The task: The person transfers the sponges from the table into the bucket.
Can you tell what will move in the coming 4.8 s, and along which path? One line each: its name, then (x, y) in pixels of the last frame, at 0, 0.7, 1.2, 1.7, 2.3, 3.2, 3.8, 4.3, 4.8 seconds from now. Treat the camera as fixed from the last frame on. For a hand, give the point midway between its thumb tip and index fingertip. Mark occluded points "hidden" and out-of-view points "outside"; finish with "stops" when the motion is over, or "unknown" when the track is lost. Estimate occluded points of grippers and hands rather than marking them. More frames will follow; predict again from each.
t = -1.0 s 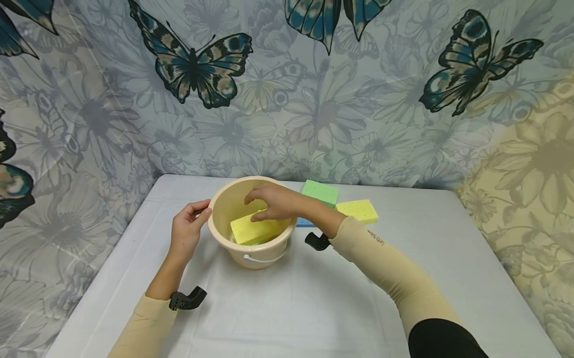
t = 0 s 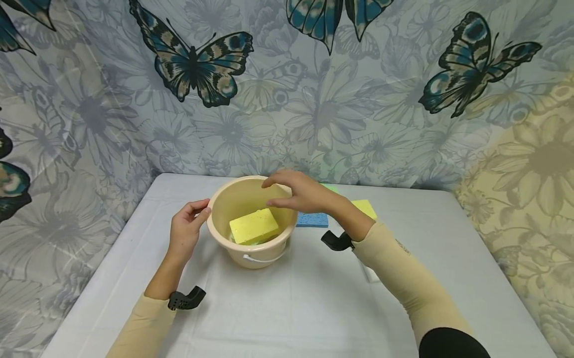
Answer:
white sponge: (372, 273) (372, 273) (372, 273) (372, 273) (372, 273) (371, 262) (367, 261) (364, 252) (364, 238)
right hand: (272, 196) (304, 196) (328, 206) (355, 220) (366, 240) (371, 251) (368, 251) (371, 243) (367, 228)

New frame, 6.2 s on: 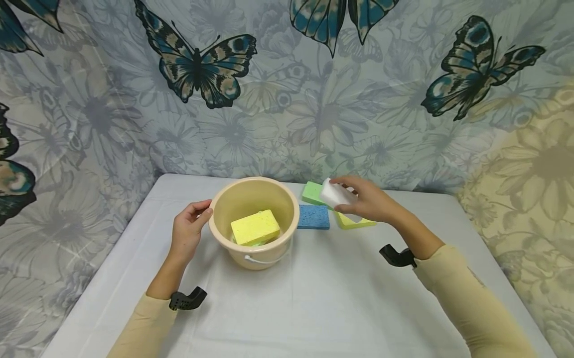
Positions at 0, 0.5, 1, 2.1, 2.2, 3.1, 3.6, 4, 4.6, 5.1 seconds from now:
white sponge: (343, 199) (329, 185) (317, 175) (270, 185) (268, 187) (255, 213) (258, 229) stops
right hand: (341, 196) (330, 185) (320, 176) (270, 188) (267, 190) (254, 217) (253, 213) (256, 206) (264, 192) (278, 180)

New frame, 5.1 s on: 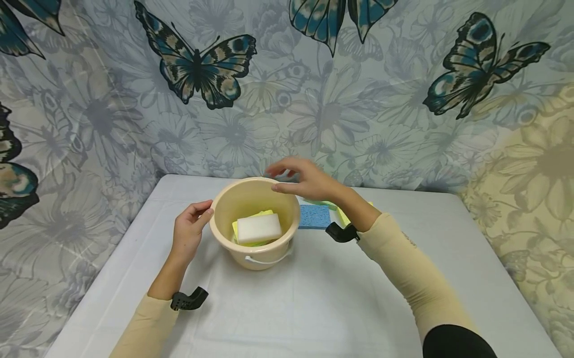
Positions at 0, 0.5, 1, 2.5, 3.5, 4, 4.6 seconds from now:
right hand: (278, 181) (295, 178) (310, 178) (340, 181) (353, 192) (355, 204) (356, 215)

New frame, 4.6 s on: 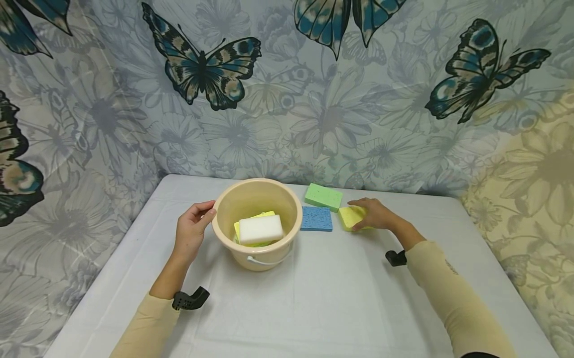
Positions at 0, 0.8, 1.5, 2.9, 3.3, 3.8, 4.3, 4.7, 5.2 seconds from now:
yellow sponge: (360, 218) (359, 218) (359, 218) (360, 212) (357, 207) (355, 203) (350, 198) (338, 194) (324, 186)
right hand: (358, 217) (358, 220) (358, 219) (361, 210) (358, 205) (356, 202) (351, 196) (340, 193) (326, 185)

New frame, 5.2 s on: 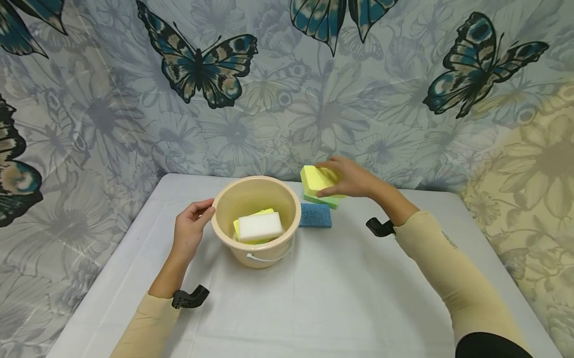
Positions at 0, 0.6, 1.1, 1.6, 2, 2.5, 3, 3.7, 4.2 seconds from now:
yellow sponge: (322, 183) (295, 179) (271, 183) (258, 198) (256, 214) (258, 223) stops
right hand: (324, 182) (297, 179) (272, 184) (259, 199) (255, 214) (254, 220) (256, 211) (271, 189) (292, 173)

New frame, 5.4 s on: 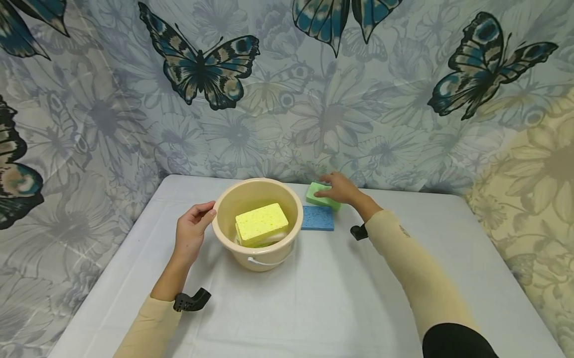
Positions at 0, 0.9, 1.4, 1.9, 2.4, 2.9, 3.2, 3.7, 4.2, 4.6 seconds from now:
green sponge: (324, 196) (322, 196) (321, 195) (321, 195) (321, 191) (319, 186) (317, 178) (309, 171) (307, 170) (300, 168)
right hand: (325, 188) (327, 194) (327, 193) (327, 193) (328, 189) (327, 183) (325, 175) (316, 169) (311, 167) (305, 165)

